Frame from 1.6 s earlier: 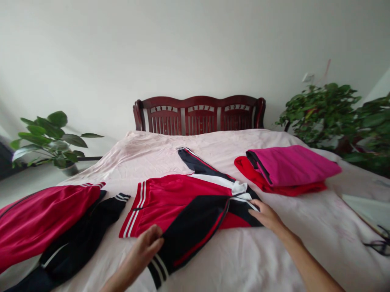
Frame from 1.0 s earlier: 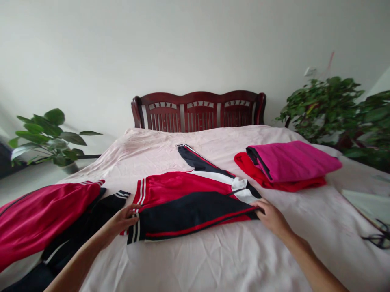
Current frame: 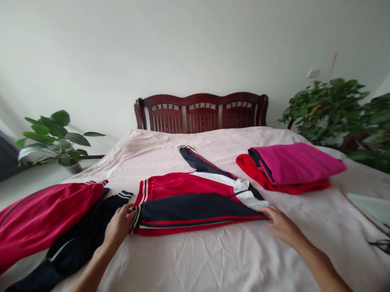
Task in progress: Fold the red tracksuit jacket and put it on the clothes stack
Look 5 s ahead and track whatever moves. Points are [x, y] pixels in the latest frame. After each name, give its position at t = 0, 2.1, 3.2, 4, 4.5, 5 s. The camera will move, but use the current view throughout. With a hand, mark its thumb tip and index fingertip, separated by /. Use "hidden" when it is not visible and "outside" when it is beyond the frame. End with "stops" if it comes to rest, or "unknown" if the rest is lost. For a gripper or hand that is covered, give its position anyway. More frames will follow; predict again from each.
red, navy and white tracksuit jacket: [198, 203] [193, 220] [194, 218] [193, 215] [192, 212] [193, 215]
left hand: [133, 208]/[132, 205] [135, 218]/[126, 206] [163, 197]/[156, 189] [142, 193]/[140, 188] [142, 196]/[141, 192] [129, 211]/[133, 213]
right hand: [271, 221]/[257, 210] [257, 206]/[256, 199] [191, 179]/[191, 173] [204, 173]/[207, 169] [207, 169]/[211, 168] [224, 169]/[223, 173]

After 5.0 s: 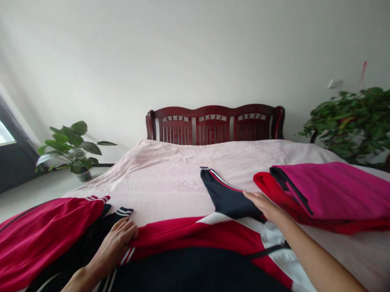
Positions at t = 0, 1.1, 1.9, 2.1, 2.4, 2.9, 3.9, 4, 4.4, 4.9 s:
red, navy and white tracksuit jacket: [204, 252] [199, 255] [213, 255] [216, 255] [215, 256] [219, 267] [211, 262] [209, 264] stops
left hand: [128, 238]/[132, 242] [143, 225]/[148, 225] [214, 268]/[219, 238] [214, 261]/[219, 236] [191, 198]/[204, 208] unknown
right hand: [242, 191]/[240, 195] [218, 225]/[210, 223] [229, 193]/[231, 191] [221, 193]/[218, 192] [227, 202]/[213, 197] [238, 215]/[223, 210] [249, 219]/[250, 220] [242, 218]/[248, 219] [225, 232]/[226, 238] [219, 231]/[219, 230]

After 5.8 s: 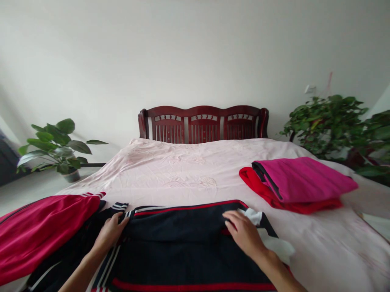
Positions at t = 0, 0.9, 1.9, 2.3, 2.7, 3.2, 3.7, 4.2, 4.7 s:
red, navy and white tracksuit jacket: [195, 243] [198, 222] [204, 225] [205, 223] [203, 223] [205, 223] [204, 222] [202, 222] [199, 224]
right hand: [228, 220]/[222, 214] [239, 195]/[240, 190] [233, 239]/[231, 224] [234, 239]/[231, 224] [233, 238]/[232, 222] [234, 239]/[231, 224] [233, 239]/[232, 222] [234, 238]/[232, 223] [218, 215]/[220, 217]

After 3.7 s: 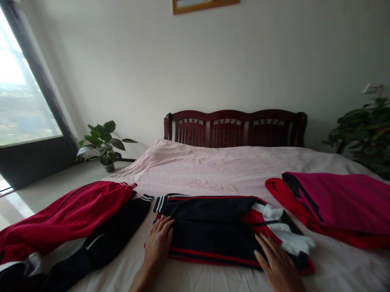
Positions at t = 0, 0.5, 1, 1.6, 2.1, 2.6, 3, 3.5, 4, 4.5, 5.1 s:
red, navy and white tracksuit jacket: [224, 228] [222, 227] [219, 229] [219, 230] [220, 230] [216, 230] [216, 232] [215, 231] [214, 233] [216, 233] [213, 237]
left hand: [170, 229]/[174, 221] [161, 225]/[164, 218] [169, 224]/[168, 218] [222, 230]/[223, 220] [244, 251]/[244, 230] [180, 204]/[180, 196] [208, 220]/[210, 216] [237, 223]/[242, 216] [248, 233]/[256, 229] [173, 222]/[179, 220] [163, 235]/[167, 226]
right hand: [256, 253]/[255, 235] [256, 252]/[255, 236] [240, 225]/[242, 227] [256, 204]/[258, 202] [250, 200]/[250, 192] [240, 217]/[236, 212] [259, 207]/[253, 207] [263, 202]/[257, 196] [253, 195]/[249, 191] [243, 216]/[238, 207] [252, 253]/[244, 249]

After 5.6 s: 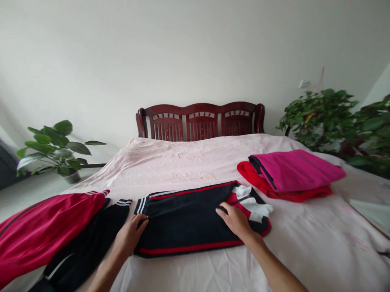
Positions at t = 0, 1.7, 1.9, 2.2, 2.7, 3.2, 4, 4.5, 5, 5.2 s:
red, navy and white tracksuit jacket: [196, 219] [189, 230] [189, 230] [186, 229] [185, 229] [186, 229] [191, 229] stops
right hand: [220, 210]/[219, 209] [259, 212]/[254, 207] [244, 199]/[237, 195] [219, 196]/[216, 194] [222, 201]/[215, 202] [221, 194]/[219, 196] [190, 214]/[195, 201] [203, 212]/[208, 200] [208, 211]/[212, 200] [208, 211]/[212, 200]

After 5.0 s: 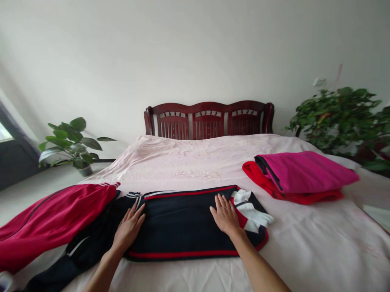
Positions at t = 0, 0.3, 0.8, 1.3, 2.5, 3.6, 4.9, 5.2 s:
red, navy and white tracksuit jacket: [192, 222] [194, 222] [195, 222] [195, 223] [218, 223] [215, 221] [219, 223] [216, 225]
left hand: [142, 215]/[145, 205] [133, 208]/[130, 207] [135, 213]/[130, 222] unknown
right hand: [211, 207]/[216, 196] [212, 207]/[216, 196] [212, 207]/[216, 197] [213, 207]/[215, 197] [196, 191]/[181, 193] [196, 196]/[196, 194] [195, 202]/[198, 192] [192, 206]/[195, 196]

